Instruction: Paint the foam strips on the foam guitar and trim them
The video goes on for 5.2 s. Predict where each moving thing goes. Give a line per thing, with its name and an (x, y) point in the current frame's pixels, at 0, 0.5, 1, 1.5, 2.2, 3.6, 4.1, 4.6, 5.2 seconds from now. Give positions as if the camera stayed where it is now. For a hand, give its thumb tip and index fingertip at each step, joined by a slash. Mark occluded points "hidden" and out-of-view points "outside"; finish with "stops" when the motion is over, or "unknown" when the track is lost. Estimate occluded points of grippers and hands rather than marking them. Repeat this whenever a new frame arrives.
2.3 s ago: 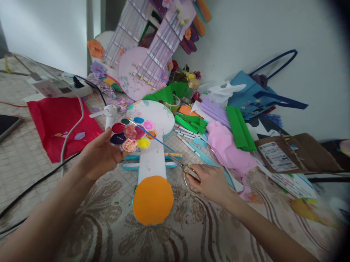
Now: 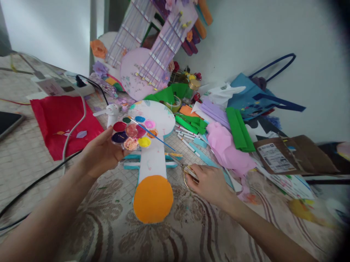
gold-handled scissors: (187, 171) (186, 173) (188, 174) (190, 171) (200, 167) (186, 171) (200, 152) (207, 156) (199, 156)
right hand: (190, 173)/(193, 175) (189, 174)/(192, 176) (189, 173)/(193, 178) (191, 176)/(193, 174) (197, 170)/(198, 174) (188, 175)/(191, 175) (201, 155)/(202, 154) (207, 158)/(209, 155) (200, 160)/(201, 158)

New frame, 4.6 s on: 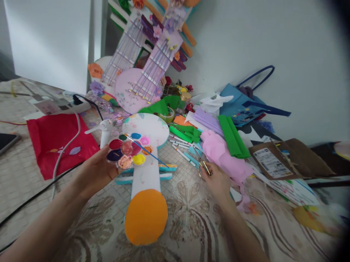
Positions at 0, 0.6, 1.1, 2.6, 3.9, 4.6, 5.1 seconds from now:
flower-shaped paint palette: (129, 150) (128, 150) (131, 153) (135, 157) (136, 158) (137, 159) (128, 151)
blue paintbrush: (148, 152) (146, 153) (151, 156) (194, 159) (190, 170) (189, 171) (189, 160)
gold-handled scissors: (203, 164) (195, 166) (196, 166) (188, 168) stops
left hand: (111, 149)/(118, 143) (109, 150)/(118, 144) (114, 151)/(121, 147) (121, 153)/(127, 149) (123, 154)/(130, 151) (122, 151)/(132, 148) (108, 150)/(118, 145)
right hand: (202, 167)/(204, 164) (195, 169)/(197, 167) (195, 169)/(197, 166) (211, 164)/(206, 164) (207, 175)/(200, 172) (202, 176)/(196, 172) (205, 162)/(202, 163)

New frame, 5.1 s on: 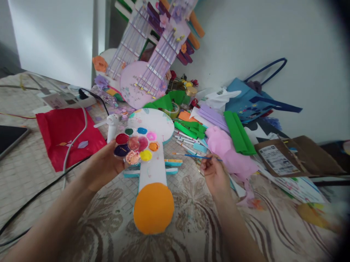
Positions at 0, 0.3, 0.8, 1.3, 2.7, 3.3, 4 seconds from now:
blue paintbrush: (196, 156) (191, 160) (191, 159) (194, 159) (214, 153) (217, 141) (222, 156)
left hand: (116, 144)/(126, 139) (116, 142)/(128, 134) (116, 139)/(125, 132) (116, 141)/(128, 131) (116, 141)/(128, 134) (116, 141)/(129, 135) (116, 143)/(126, 137)
right hand: (212, 158)/(209, 158) (205, 158)/(202, 160) (203, 158)/(201, 160) (207, 158)/(205, 160) (231, 155)/(228, 157) (236, 144)/(233, 146) (238, 159)/(235, 160)

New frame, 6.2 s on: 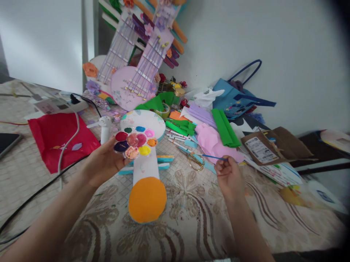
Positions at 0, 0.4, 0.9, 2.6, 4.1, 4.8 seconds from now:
flower-shaped paint palette: (135, 143) (133, 148) (116, 165) (98, 217) stops
blue paintbrush: (214, 157) (211, 155) (206, 155) (204, 156) (229, 148) (240, 152)
left hand: (117, 140)/(123, 137) (116, 146)/(124, 141) (98, 168)/(108, 160) (88, 191)/(97, 172) (182, 154)/(181, 154) (182, 145)/(181, 143)
right hand: (229, 157)/(225, 159) (225, 155)/(222, 157) (220, 155)/(217, 157) (217, 157)/(215, 159) (246, 151)/(244, 154) (256, 157)/(254, 159)

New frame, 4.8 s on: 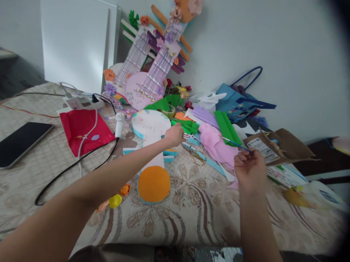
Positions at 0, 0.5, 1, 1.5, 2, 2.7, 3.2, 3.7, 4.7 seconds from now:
blue paintbrush: (239, 146) (215, 146) (210, 146) (209, 147) (207, 148) (203, 152) (199, 151) (200, 153) (123, 114)
left hand: (185, 140)/(184, 139) (178, 135)/(180, 129) (172, 138)/(175, 133) (176, 135)/(175, 129) (174, 137)/(173, 136) (160, 132)/(160, 126) unknown
right hand: (253, 150)/(251, 152) (230, 147)/(228, 150) (224, 148)/(222, 150) (222, 149)/(220, 151) (220, 149)/(218, 151) (215, 152)/(214, 155) (211, 153)/(210, 155) (211, 154)/(210, 155) (113, 133)/(114, 128)

